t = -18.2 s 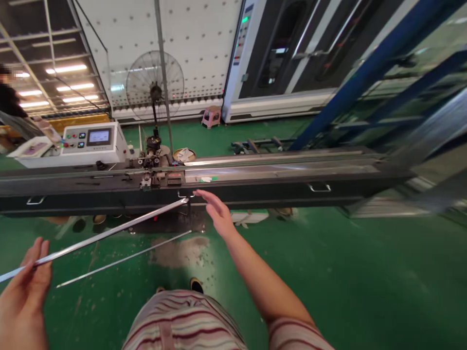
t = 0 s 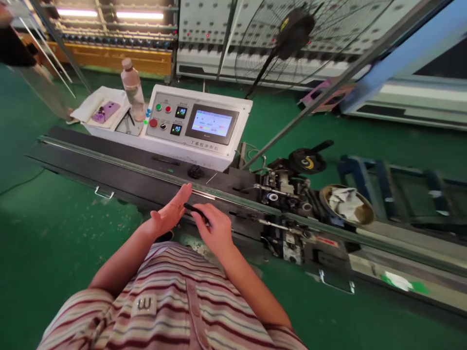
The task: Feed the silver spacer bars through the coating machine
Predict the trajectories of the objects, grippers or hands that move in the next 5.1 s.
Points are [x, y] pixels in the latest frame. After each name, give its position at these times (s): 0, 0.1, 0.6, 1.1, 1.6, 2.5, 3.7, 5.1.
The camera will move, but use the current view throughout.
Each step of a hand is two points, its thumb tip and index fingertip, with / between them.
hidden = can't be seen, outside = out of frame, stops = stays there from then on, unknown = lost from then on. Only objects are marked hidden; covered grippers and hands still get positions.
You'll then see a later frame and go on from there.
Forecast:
black-handled metal tool: [201, 215] [195, 214] [189, 204] [177, 210] [181, 199] [192, 210] [206, 192] [155, 235]
left hand: [150, 213]/[189, 187] [151, 218]/[188, 186] [143, 210]/[180, 181] [140, 206]/[177, 184] [139, 221]/[171, 187] [121, 206]/[147, 176] [117, 206]/[148, 178] [130, 240]/[154, 173]
right hand: [194, 212]/[190, 208] [186, 211]/[184, 209] [182, 198]/[179, 203] [174, 202]/[173, 203] [174, 196]/[177, 193] [173, 200]/[175, 196] [197, 191]/[203, 175] [151, 237]/[142, 236]

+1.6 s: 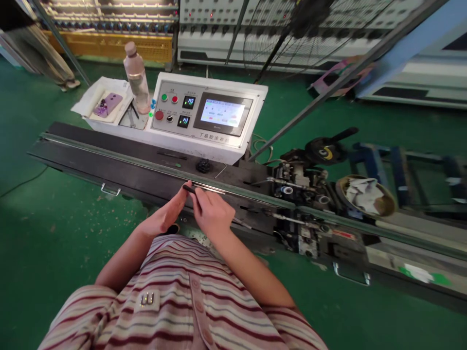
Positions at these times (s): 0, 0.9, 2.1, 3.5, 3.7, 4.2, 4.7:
black-handled metal tool: [198, 198] [211, 210] [227, 189] [178, 241] [176, 239] [174, 238] [183, 229]
left hand: [159, 226]/[189, 185] [139, 211]/[160, 173] [133, 210]/[162, 176] [153, 250]/[171, 171] [158, 243]/[162, 166] [156, 237]/[162, 167] [151, 248]/[167, 171]
right hand: [192, 195]/[193, 191] [190, 200]/[191, 195] [218, 189]/[222, 171] [173, 243]/[164, 243] [180, 236]/[169, 234] [172, 240]/[165, 237] [181, 230]/[176, 229]

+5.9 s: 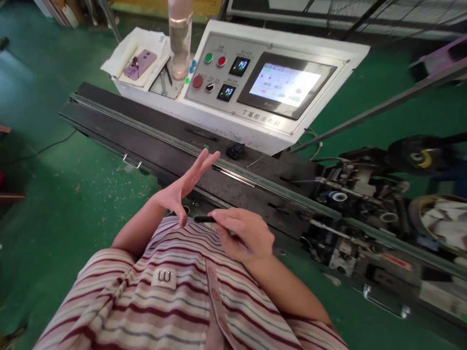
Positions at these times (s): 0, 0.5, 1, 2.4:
left hand: [189, 221]/[209, 147] [194, 219]/[211, 147] [185, 175]/[186, 161] [256, 198]/[260, 195]
right hand: [217, 224]/[212, 218] [221, 213]/[211, 208] [240, 194]/[248, 186] [235, 282]/[229, 281]

